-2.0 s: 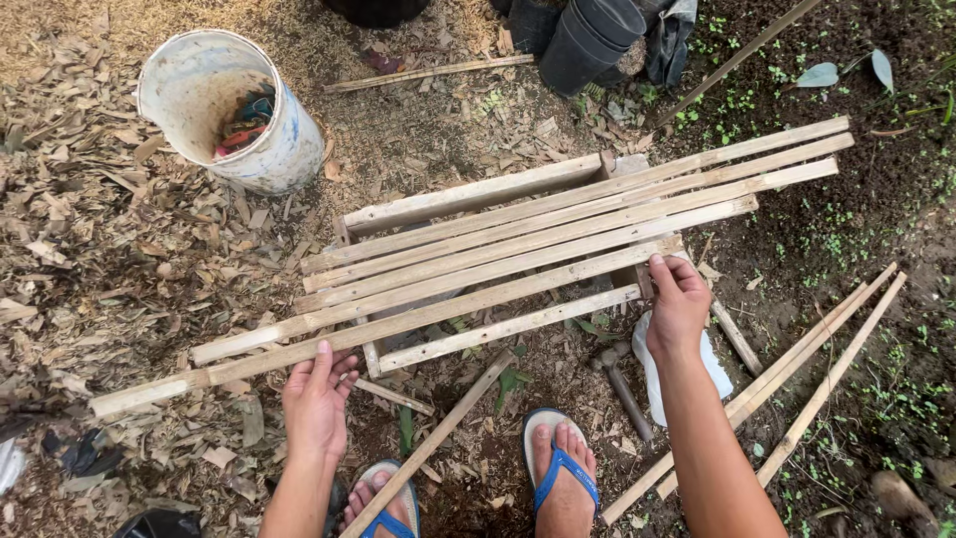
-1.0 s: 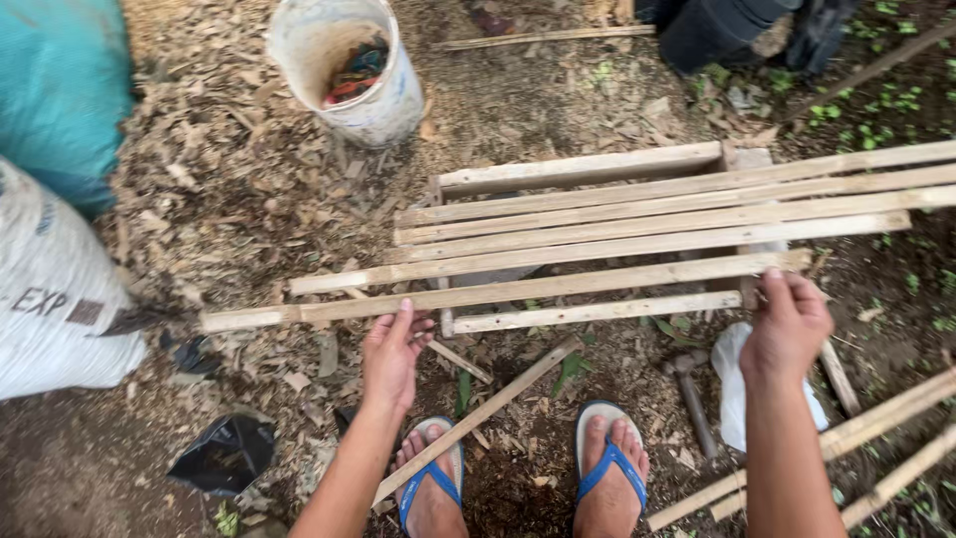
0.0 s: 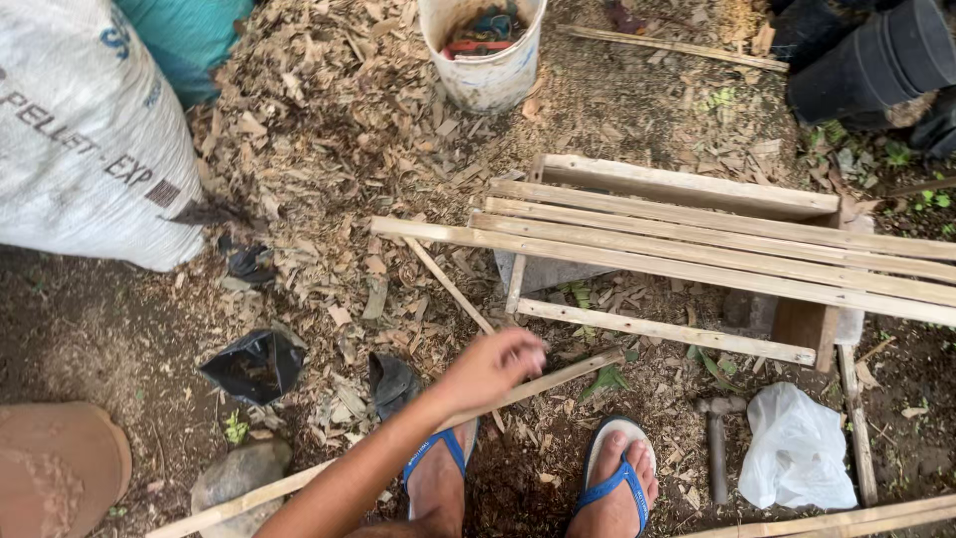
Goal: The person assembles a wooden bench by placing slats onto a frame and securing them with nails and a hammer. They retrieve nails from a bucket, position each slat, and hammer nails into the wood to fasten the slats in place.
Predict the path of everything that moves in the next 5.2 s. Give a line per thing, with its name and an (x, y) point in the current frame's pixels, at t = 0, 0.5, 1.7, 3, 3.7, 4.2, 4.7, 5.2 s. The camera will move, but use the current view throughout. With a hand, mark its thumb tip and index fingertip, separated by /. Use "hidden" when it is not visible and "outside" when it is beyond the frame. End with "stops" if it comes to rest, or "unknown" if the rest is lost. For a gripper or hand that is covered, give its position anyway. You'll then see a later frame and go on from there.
long bamboo slat: (756, 355) (756, 320) (782, 300) (754, 297) (731, 297) (713, 299) stops
medium bamboo slat: (358, 457) (358, 457) (358, 457) (358, 457) (358, 457) (358, 457) (520, 401) (478, 390)
left hand: (533, 363)/(540, 355) (506, 241)/(512, 238) (653, 221)/(645, 223) (617, 230)/(610, 237) (617, 230)/(615, 227) (607, 268)/(603, 269) (600, 384)/(598, 361) (566, 356)/(567, 345)
right hand: (616, 432)/(636, 396) (629, 285)/(605, 261) outside (945, 280)/(944, 290) outside/(950, 288) outside (756, 382)/(761, 378) (760, 385)/(764, 387)

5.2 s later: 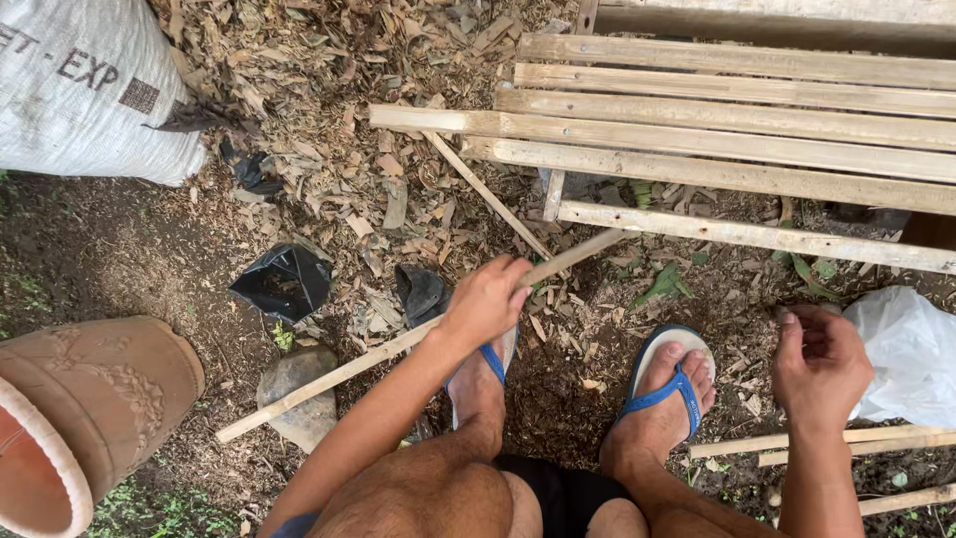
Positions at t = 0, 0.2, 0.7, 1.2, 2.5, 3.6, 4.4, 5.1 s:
medium bamboo slat: (418, 333) (408, 329) (427, 337) (433, 317) (374, 271) stops
short bamboo stick: (485, 194) (485, 194) (485, 194) (485, 194) (474, 184) (500, 233) (116, 188) (114, 178)
left hand: (527, 289)/(530, 274) (524, 280)/(525, 259) (533, 301)/(533, 276) (509, 297)/(510, 264) (451, 227)/(459, 212) (525, 271)/(528, 266) (141, 178)/(121, 139) (328, 59)/(314, 21)
right hand: (789, 318)/(795, 319) (802, 321)/(806, 319) (759, 316)/(766, 309) (725, 310)/(733, 306) (644, 286)/(652, 277) (638, 295)/(641, 267) (763, 159)/(780, 132) outside

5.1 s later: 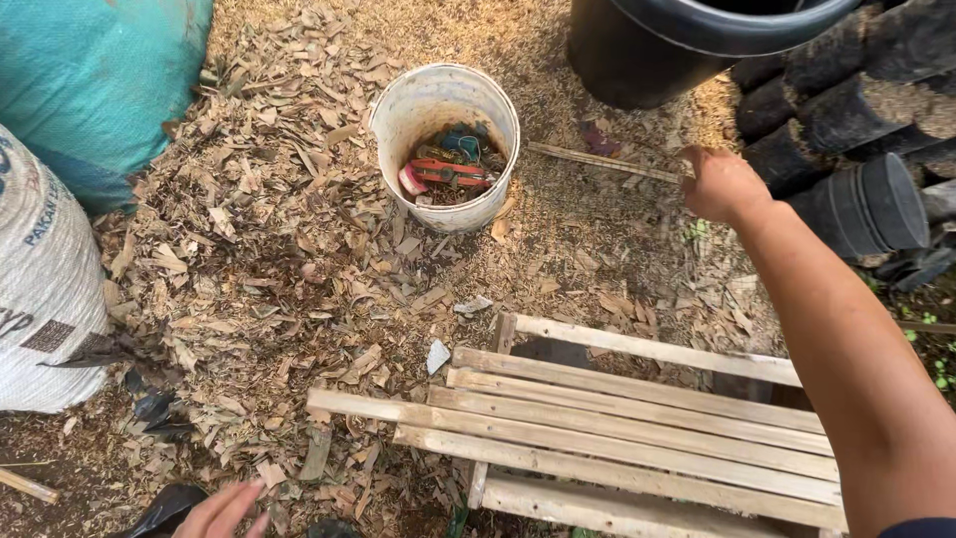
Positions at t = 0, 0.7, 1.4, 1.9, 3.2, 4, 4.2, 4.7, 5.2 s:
short weathered bamboo strip: (620, 166) (620, 166) (620, 166) (620, 166) (508, 306) outside outside outside outside
green wire mesh piece: hidden (599, 219) (575, 479) outside hidden hidden hidden hidden outside
left hand: (276, 492)/(268, 456) (246, 512)/(244, 475) outside outside outside outside outside outside outside
right hand: (672, 182)/(671, 139) (646, 231)/(651, 207) outside outside (540, 378)/(576, 335) outside outside outside outside

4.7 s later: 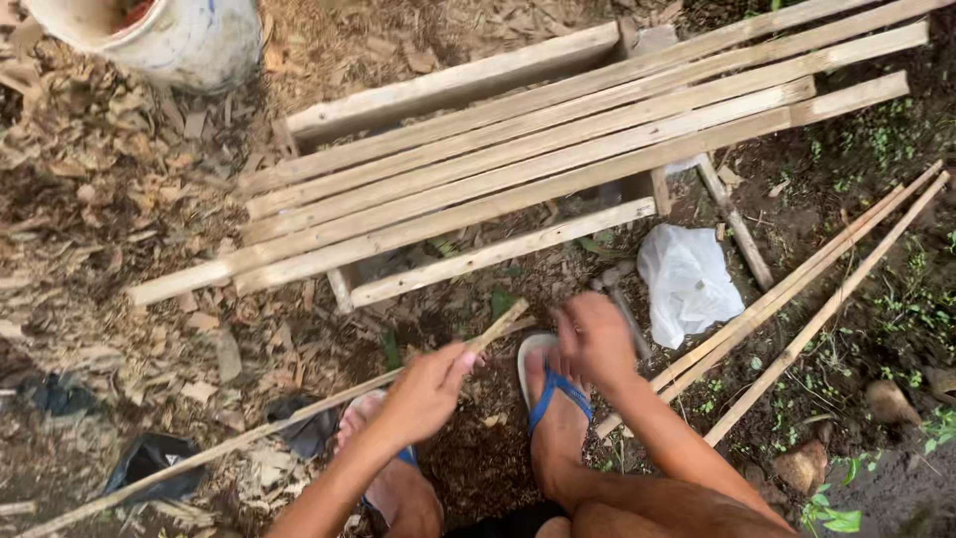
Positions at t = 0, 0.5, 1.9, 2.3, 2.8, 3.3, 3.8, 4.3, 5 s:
short weathered bamboo strip: (433, 381) (448, 368) (463, 373) (463, 377) (426, 409) (404, 433) (362, 423) (402, 289) (402, 289)
hammer: (624, 311) (609, 296) (537, 314) (547, 309) (556, 347) (556, 347) (556, 347) (556, 347) (629, 298)
small nail: hidden hidden hidden hidden hidden hidden hidden (484, 366) (581, 222)
left hand: (469, 357)/(476, 360) (488, 330)/(483, 350) (491, 337)/(489, 353) (492, 342)/(487, 361) (485, 359)/(478, 355) (481, 359)/(478, 369) (440, 346)/(442, 354) (483, 379)/(481, 364) (624, 217)/(631, 210)
right hand: (550, 310)/(561, 302) (602, 304)/(606, 302) (546, 327)/(547, 309) (565, 318)/(567, 300) (517, 342)/(531, 339) (516, 341)/(521, 337) (519, 330)/(529, 340) (493, 368)/(494, 363) (596, 323)/(618, 301)

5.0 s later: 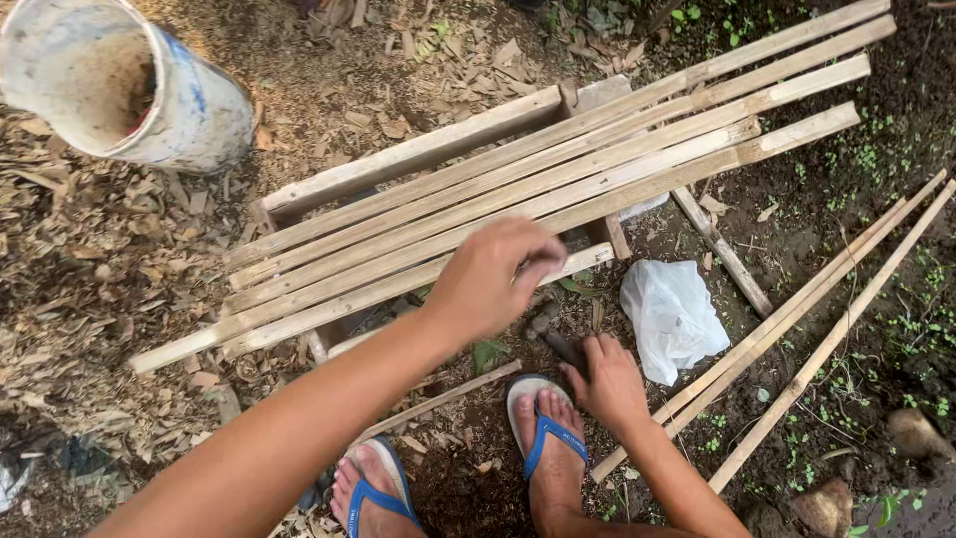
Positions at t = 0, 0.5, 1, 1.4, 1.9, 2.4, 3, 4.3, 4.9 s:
long bamboo slat: (560, 221) (560, 221) (549, 231) (593, 210) (593, 208) (593, 206) (527, 239) (568, 212) (568, 212)
hammer: (565, 347) (592, 269) (674, 121) (677, 112) (683, 118) (684, 120) hidden (684, 175) (659, 180)
small nail: (539, 278) (591, 183) (609, 184) (592, 192) (587, 193) (581, 194) hidden (593, 199) (600, 202)
left hand: (550, 267)/(556, 260) (590, 154)/(591, 143) (587, 157)/(586, 149) (594, 154)/(593, 147) (598, 159)/(598, 154) (594, 162)/(595, 159) (604, 171)/(602, 162) (604, 185)/(602, 180) (598, 188)/(596, 180)
right hand: (567, 364)/(587, 341) (587, 333)/(595, 321) (651, 152)/(648, 164) (638, 158)/(642, 169) (641, 162)/(652, 167) (639, 159)/(645, 165) (639, 157)/(656, 162) (682, 201)/(678, 207) (672, 223)/(672, 205)

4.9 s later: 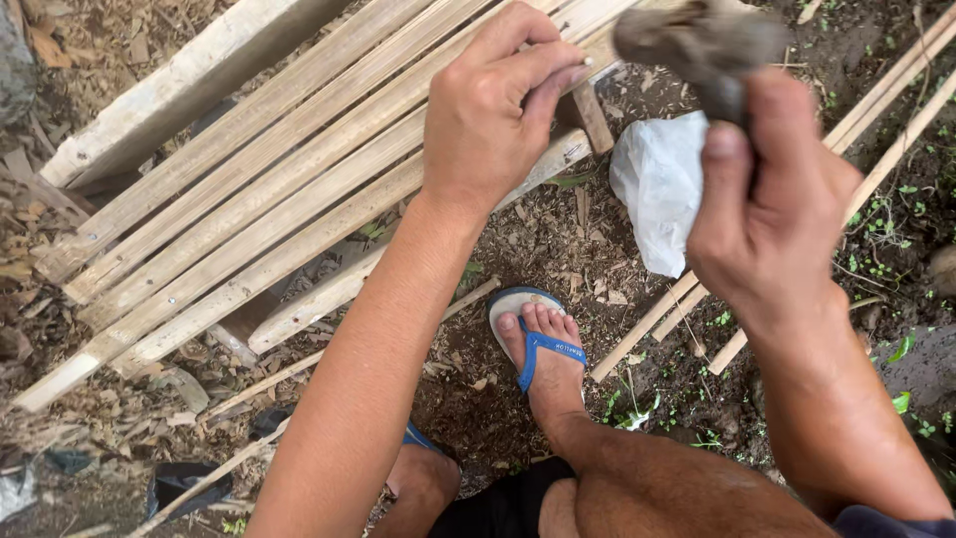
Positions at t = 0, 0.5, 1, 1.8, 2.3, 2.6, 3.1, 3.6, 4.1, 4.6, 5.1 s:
hammer: (717, 78) (654, 70) (711, 107) (712, 103) (675, 37) (769, 70) (781, 124) (630, 68) (845, 100) (631, 56) (593, 94)
left hand: (581, 66)/(575, 53) (575, 60)/(574, 44) (573, 91)/(567, 72) outside outside outside outside outside outside outside outside
right hand: (717, 120)/(718, 84) (682, 117)/(686, 81) (688, 136)/(689, 136) (702, 158)/(696, 137) (689, 84)/(697, 34) (728, 113)/(752, 63) (702, 136)/(718, 75) (711, 118)/(724, 89) (707, 149)/(712, 107) (668, 135)/(679, 91) (641, 141)/(647, 88)

